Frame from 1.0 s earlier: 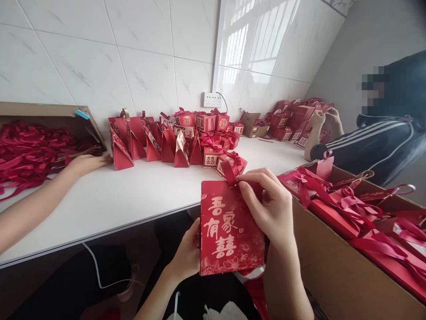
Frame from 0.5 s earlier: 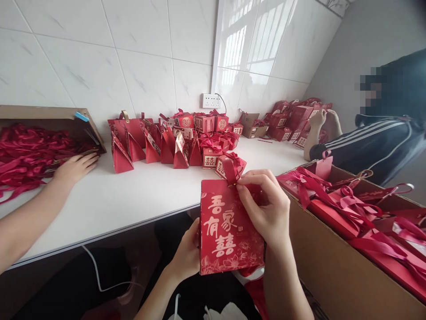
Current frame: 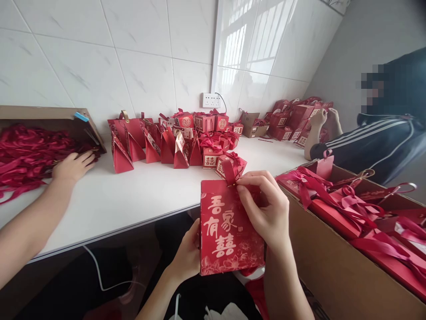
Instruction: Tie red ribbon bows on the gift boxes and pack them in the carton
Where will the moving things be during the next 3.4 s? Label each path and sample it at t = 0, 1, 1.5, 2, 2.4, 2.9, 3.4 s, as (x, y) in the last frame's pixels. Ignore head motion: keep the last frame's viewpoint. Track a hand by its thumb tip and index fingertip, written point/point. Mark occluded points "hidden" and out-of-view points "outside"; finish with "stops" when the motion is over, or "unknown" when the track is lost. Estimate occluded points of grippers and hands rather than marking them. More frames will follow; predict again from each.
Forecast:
red gift bag with gold calligraphy: (230, 228) (229, 228) (221, 196) (239, 194) (245, 197) (244, 192) (261, 203)
left hand: (220, 249)/(218, 223) (224, 252)/(216, 225) (218, 221)/(208, 205) (239, 210)/(228, 191) (247, 202)/(225, 173) (226, 183)/(230, 180) (248, 234)/(227, 191)
right hand: (242, 187)/(237, 187) (239, 189)/(235, 192) (228, 191)/(223, 186) (233, 192)/(220, 198) (252, 187)/(234, 188) (277, 177)/(265, 183) (295, 175)/(278, 175)

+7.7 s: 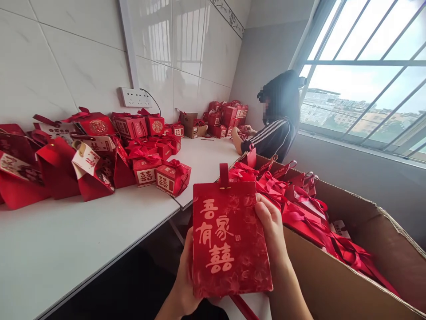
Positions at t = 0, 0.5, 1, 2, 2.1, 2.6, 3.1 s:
red gift bag with gold calligraphy: (230, 238) (235, 215) (259, 227) (310, 243) (322, 246) (308, 252) (355, 194)
left hand: (214, 283)/(204, 222) (220, 251)/(202, 209) (259, 230)/(239, 203) (262, 233)/(259, 215) (270, 240)/(264, 216) (281, 255)/(275, 230) (272, 274)/(276, 266)
right hand: (253, 200)/(250, 213) (256, 194)/(249, 202) (244, 210)/(234, 216) (355, 248)/(339, 250) (378, 257)/(358, 249) (357, 250)/(344, 241) (366, 191)/(374, 195)

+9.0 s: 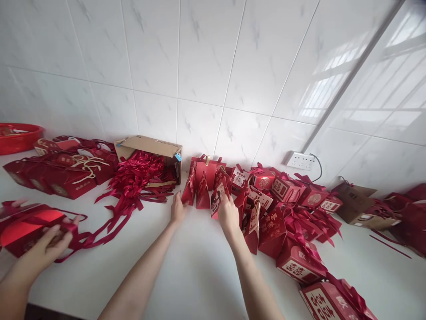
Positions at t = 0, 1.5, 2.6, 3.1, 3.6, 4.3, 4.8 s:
red gift box with ribbon bow and gold emblem: hidden (308, 230) hidden (303, 261) (261, 292) (263, 283) (264, 287)
red triangular gift bag with white picture panel: (219, 197) (184, 204) stops
plain red triangular gift bag with small picture: (240, 203) (216, 248) (219, 211) stops
red triangular gift bag with gold lettering: (188, 190) (195, 185) stops
left hand: (187, 197)/(183, 192) (216, 242)/(203, 218) (222, 240)/(223, 226) (262, 269)/(255, 237) (229, 265)/(225, 249) (254, 281)/(255, 284) (258, 281)/(255, 283)
right hand: (226, 205)/(220, 193) (238, 245)/(231, 232) unknown

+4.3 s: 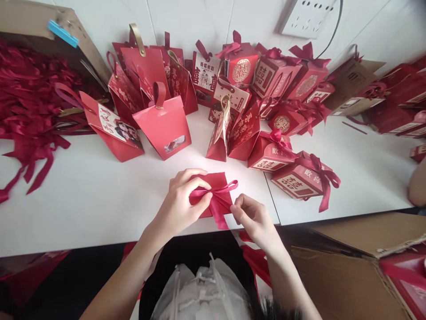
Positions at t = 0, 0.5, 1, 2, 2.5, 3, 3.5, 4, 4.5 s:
red gift box with ribbon bow and gold emblem: (212, 195) (214, 197) (213, 198) (214, 197) (216, 197) (216, 197) (217, 197) (220, 199) (217, 197)
left hand: (208, 191)/(210, 192) (212, 190)/(211, 191) (212, 192)/(212, 192) (214, 192)/(213, 193) (215, 191)/(214, 194) (214, 190)/(214, 193) (216, 190)/(214, 194) (213, 188)/(210, 182) (204, 183)/(198, 192)
right hand: (230, 204)/(239, 218) (225, 217)/(223, 235) (207, 224)/(210, 243) (219, 219)/(214, 236) (198, 228)/(191, 251) (195, 246)/(198, 269) (237, 207)/(243, 225) (250, 194)/(248, 193) (233, 188)/(236, 200)

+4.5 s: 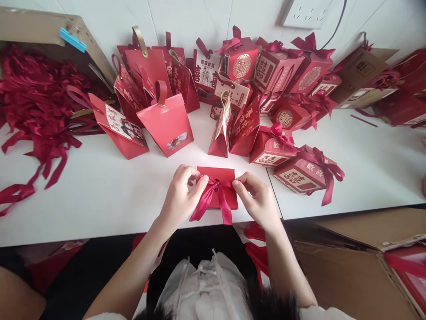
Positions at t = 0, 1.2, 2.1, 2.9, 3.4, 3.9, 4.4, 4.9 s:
red gift box with ribbon bow and gold emblem: (216, 188) (217, 188) (283, 224) (335, 249) outside outside outside outside
left hand: (205, 177)/(200, 186) (202, 180)/(197, 185) (200, 179)/(195, 186) (293, 221)/(285, 196) unknown
right hand: (233, 181)/(237, 193) (223, 218)/(235, 167) (324, 247)/(298, 206) (311, 259)/(386, 267) outside unknown

